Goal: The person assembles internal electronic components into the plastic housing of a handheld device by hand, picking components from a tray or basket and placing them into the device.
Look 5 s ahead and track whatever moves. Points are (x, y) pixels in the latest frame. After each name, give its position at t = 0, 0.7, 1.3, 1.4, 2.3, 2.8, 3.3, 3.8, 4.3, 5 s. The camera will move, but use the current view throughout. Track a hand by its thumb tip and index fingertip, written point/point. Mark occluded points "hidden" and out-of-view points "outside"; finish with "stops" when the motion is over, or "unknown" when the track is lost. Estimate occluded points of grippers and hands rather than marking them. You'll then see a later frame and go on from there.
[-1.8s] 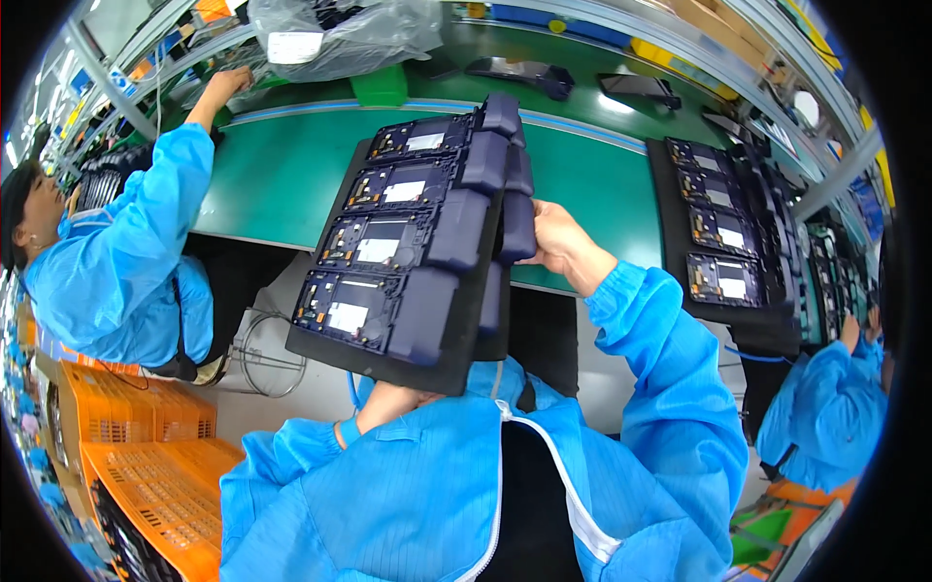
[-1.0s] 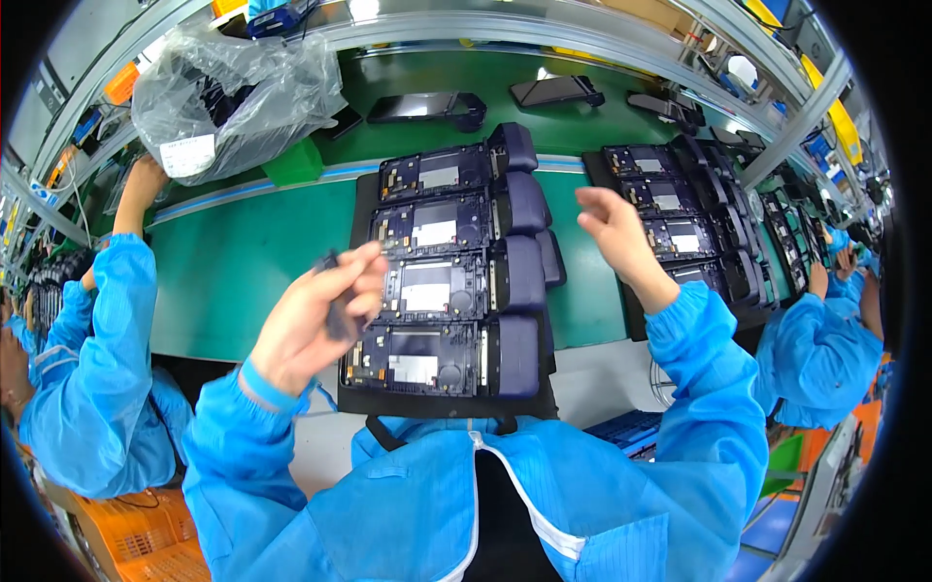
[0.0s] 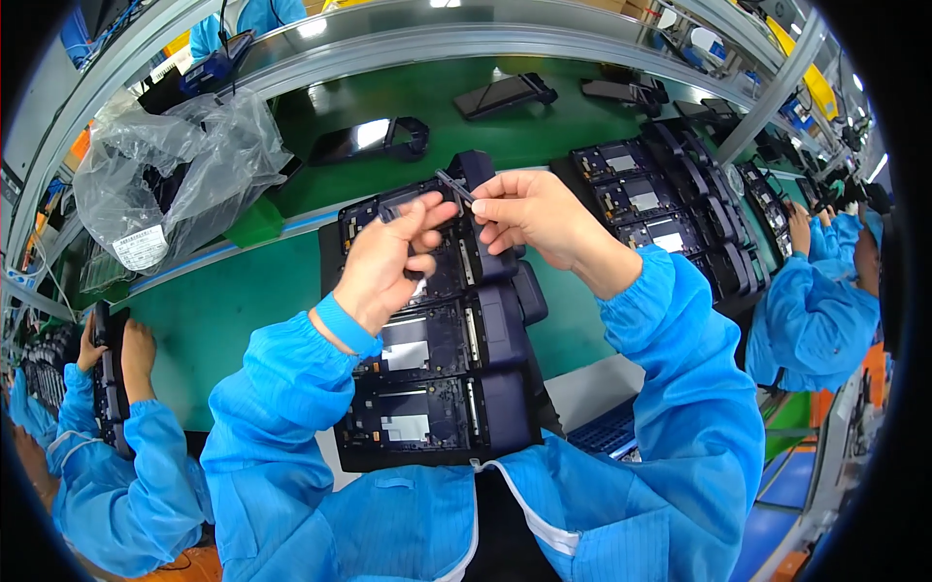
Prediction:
dark blue device housing: (393, 208) (432, 200) (435, 197) (434, 196) (438, 186) (441, 195) (423, 200) stops
bunch of thin dark strips: (390, 212) (371, 187) hidden hidden hidden (396, 187) (411, 209) (403, 215) hidden hidden
thin dark plastic strip: (457, 189) (530, 153) (505, 154) (508, 145) hidden hidden hidden hidden hidden hidden
thin dark plastic strip: hidden hidden hidden hidden hidden hidden hidden (465, 200) (530, 208) hidden
left hand: (420, 195)/(437, 194) (417, 212)/(403, 179) (424, 231)/(416, 172) (426, 231)/(418, 172) (436, 222)/(427, 165) (428, 218)/(421, 172) (446, 208)/(461, 209) (450, 218)/(453, 219) (427, 276)/(420, 226) (436, 296)/(423, 224)
right hand: (476, 202)/(475, 204) (527, 145)/(518, 153) (505, 141)/(500, 152) (507, 136)/(503, 145) (460, 176)/(463, 167) (492, 142)/(485, 131) (447, 195)/(444, 187) (483, 179)/(478, 172) (528, 211)/(529, 212) (501, 214)/(498, 217)

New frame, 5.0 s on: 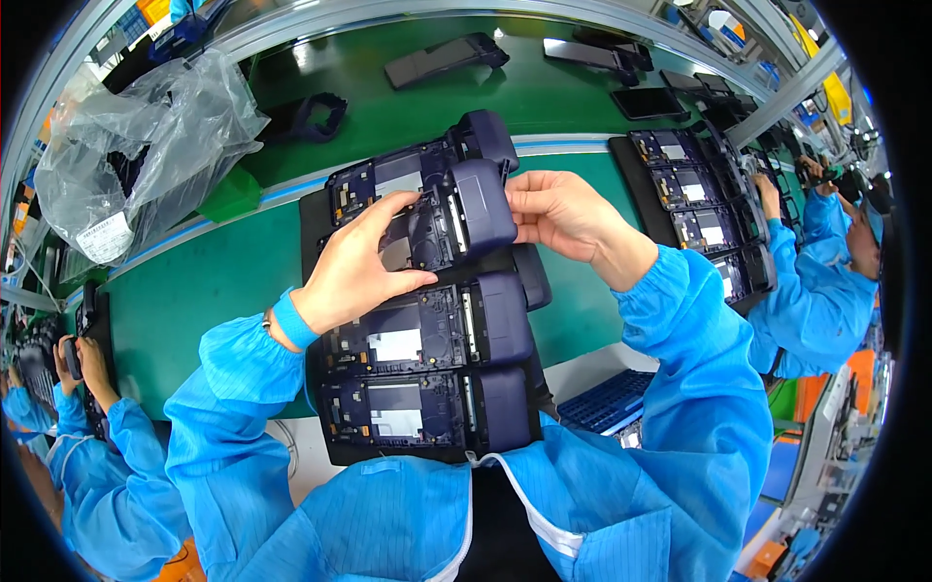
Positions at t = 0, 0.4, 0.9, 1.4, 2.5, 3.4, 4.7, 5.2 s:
dark blue device housing: (425, 327) (425, 327) (425, 327) (425, 327) (425, 327) (436, 320) (444, 324) (446, 353)
bunch of thin dark strips: hidden hidden hidden (400, 235) (397, 246) hidden hidden (403, 326)
thin dark plastic strip: hidden hidden hidden hidden (476, 229) (538, 294) hidden hidden
left hand: (430, 279)/(416, 197) (430, 283)/(420, 197) (436, 286)/(426, 201) (442, 277)/(448, 244) (457, 252)/(455, 247) (422, 368)/(421, 306) (435, 365)/(431, 299) (432, 371)/(458, 307)
right hand: (505, 188)/(502, 191) (470, 216)/(467, 215) (470, 219)/(471, 211) (430, 231)/(420, 210) (485, 215)/(476, 207) (539, 282)/(538, 285) (487, 307)/(488, 291) (444, 327)/(429, 304)

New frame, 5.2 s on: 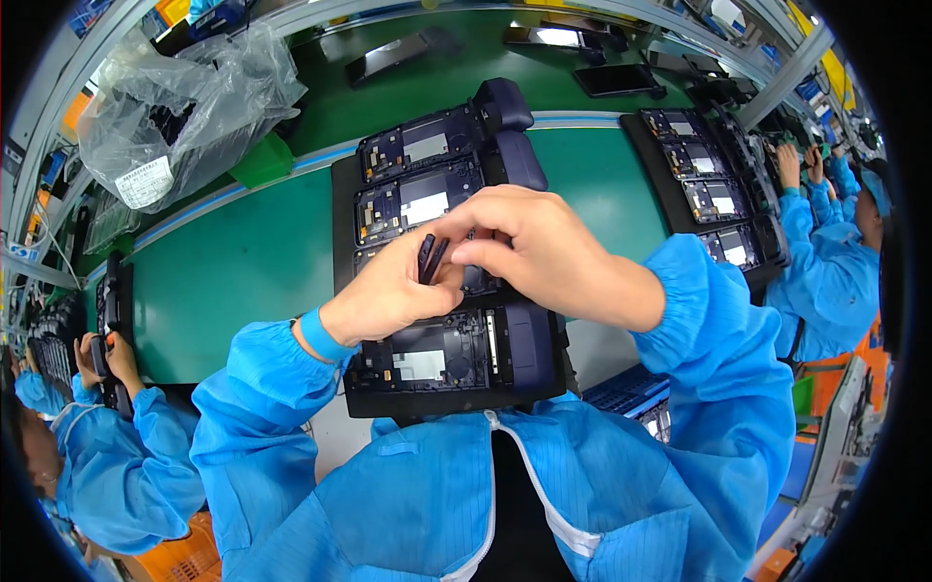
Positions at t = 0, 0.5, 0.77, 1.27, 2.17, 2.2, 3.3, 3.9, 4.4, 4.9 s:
dark blue device housing: (450, 352) (450, 352) (450, 352) (450, 352) (452, 341) (454, 336) (468, 345) (471, 343) (470, 344) (488, 338)
bunch of thin dark strips: (431, 258) (399, 236) (400, 236) hidden hidden hidden hidden hidden hidden hidden
thin dark plastic strip: hidden (483, 228) (489, 231) (500, 227) (553, 297) (552, 296) hidden hidden hidden hidden
left hand: (458, 300)/(483, 242) (459, 246)/(459, 238) (466, 252)/(464, 241) (473, 261)/(468, 250) (431, 389)/(443, 321) (429, 388)/(438, 319) (441, 393)/(446, 311) (446, 393)/(455, 312) (446, 394)/(462, 330) (488, 393)/(500, 343)
right hand: (470, 249)/(457, 227) (508, 217)/(505, 202) (520, 223)/(510, 207) (511, 243)/(504, 239) (558, 303)/(558, 283) (554, 304)/(554, 287) (500, 338)/(501, 322) (525, 316)/(513, 310) (610, 341)/(598, 337) (591, 365)/(580, 360)

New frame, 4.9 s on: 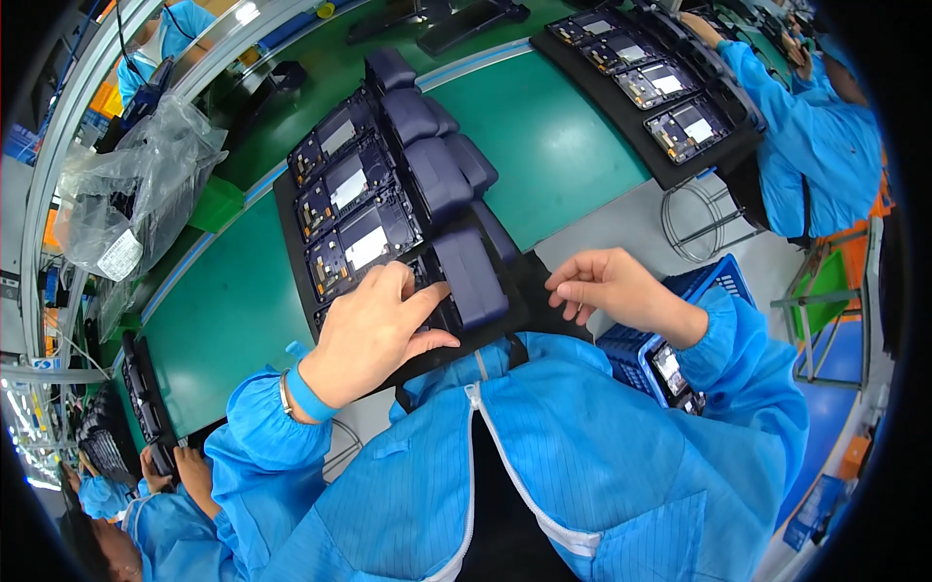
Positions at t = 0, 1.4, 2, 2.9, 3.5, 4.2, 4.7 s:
black foam tray: (379, 211) (357, 210) (359, 199) (392, 232) (451, 244) (727, 415) (732, 412)
dark blue device housing: (347, 125) (365, 122) (369, 122) (339, 113) (396, 129) (791, 354) (785, 372)
dark blue device housing: (364, 172) (360, 156) (364, 153) (358, 154) (426, 185) (774, 384) (765, 397)
dark blue device housing: (387, 227) (361, 201) (360, 190) (392, 200) (462, 239) (764, 424) (750, 430)
dark blue device housing: (430, 288) (361, 255) (356, 237) (438, 272) (497, 284) (733, 454) (713, 455)
left hand: (449, 345)/(442, 290) (305, 120)/(296, 135) (292, 125)/(287, 133) (283, 128)/(287, 130) (252, 137)/(260, 132) (699, 274)/(698, 269) (752, 321)/(753, 317)
right hand: (563, 288)/(553, 288) (415, 316)/(425, 296) (431, 299)/(438, 279) (492, 309)/(496, 267) (658, 396)/(666, 355) (763, 494)/(770, 476) (723, 478)/(729, 470)

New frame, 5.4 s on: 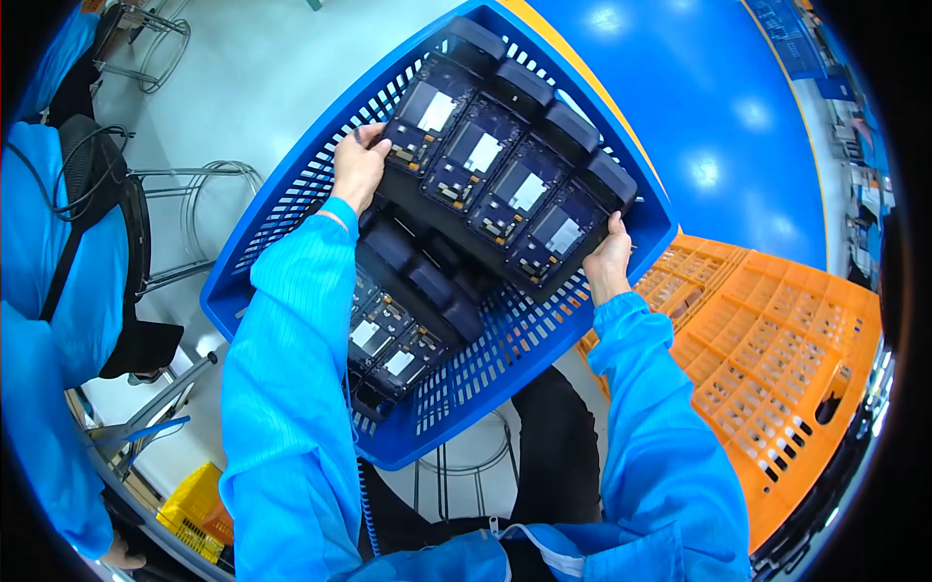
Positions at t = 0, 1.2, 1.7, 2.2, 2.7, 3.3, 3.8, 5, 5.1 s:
black foam tray: (495, 178) (467, 178) (467, 176) (230, 443) hidden hidden hidden hidden hidden
dark blue device housing: (437, 99) (429, 120) (424, 123) (424, 123) hidden hidden hidden hidden hidden
dark blue device housing: (485, 138) (457, 146) (451, 150) (451, 150) hidden hidden hidden hidden hidden
dark blue device housing: (534, 178) (489, 171) (479, 173) (479, 173) hidden hidden hidden hidden hidden
dark blue device housing: (571, 221) (522, 211) (518, 206) (518, 206) hidden hidden hidden hidden hidden
dark blue device housing: hidden hidden hidden hidden outside outside outside (256, 571) (255, 569)
thin dark plastic strip: (358, 138) hidden hidden (239, 432) outside outside outside (213, 558) (221, 555)
left hand: (378, 137)/(380, 123) (386, 141)/(386, 134) (404, 135)/(410, 134) (223, 454)/(253, 396) outside outside outside (267, 578)/(250, 576) (269, 579)/(251, 575)
right hand: (611, 212)/(597, 201) (557, 200)/(547, 199) (547, 206)/(547, 218) (248, 444)/(241, 435) outside outside outside (215, 562)/(219, 558) (221, 558)/(224, 555)

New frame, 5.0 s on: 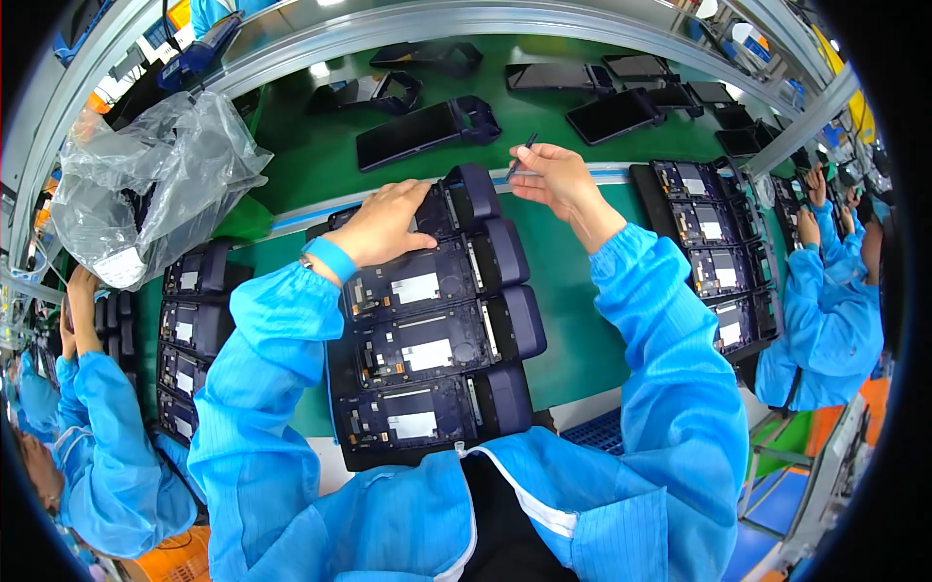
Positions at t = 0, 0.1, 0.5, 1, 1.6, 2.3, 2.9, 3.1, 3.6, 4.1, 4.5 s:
black foam tray: (425, 323) (425, 323) (425, 323) (425, 323) (425, 323) (427, 327) (405, 333) stops
dark blue device housing: (434, 208) (437, 206) (436, 210) (437, 205) (437, 208) (409, 226) (371, 236) (360, 239) (332, 247) stops
dark blue device housing: (434, 274) (434, 274) (434, 274) (434, 274) (434, 274) (440, 277) (388, 292) stops
dark blue device housing: (444, 339) (444, 339) (444, 339) (444, 339) (444, 339) (453, 336) (425, 350) stops
thin dark plastic strip: (521, 156) (509, 170) hidden hidden hidden hidden hidden hidden hidden hidden hidden
left hand: (427, 241)/(424, 179) (423, 245)/(423, 180) (428, 251)/(420, 180) (429, 243)/(421, 163) (431, 244)/(421, 164) (413, 245)/(396, 190) (184, 167)/(172, 154) (201, 142)/(191, 133) (191, 159)/(187, 136) (187, 151)/(184, 133) (153, 145)/(152, 141)
right hand: (514, 154)/(507, 163) (505, 166)/(500, 171) (479, 188)/(475, 188) (456, 194)/(462, 193) (460, 198)/(461, 198) (520, 225)/(516, 218) (216, 245)/(241, 227) (196, 187)/(233, 181) (219, 188)/(250, 169) (255, 188)/(271, 173) (264, 195)/(272, 189)

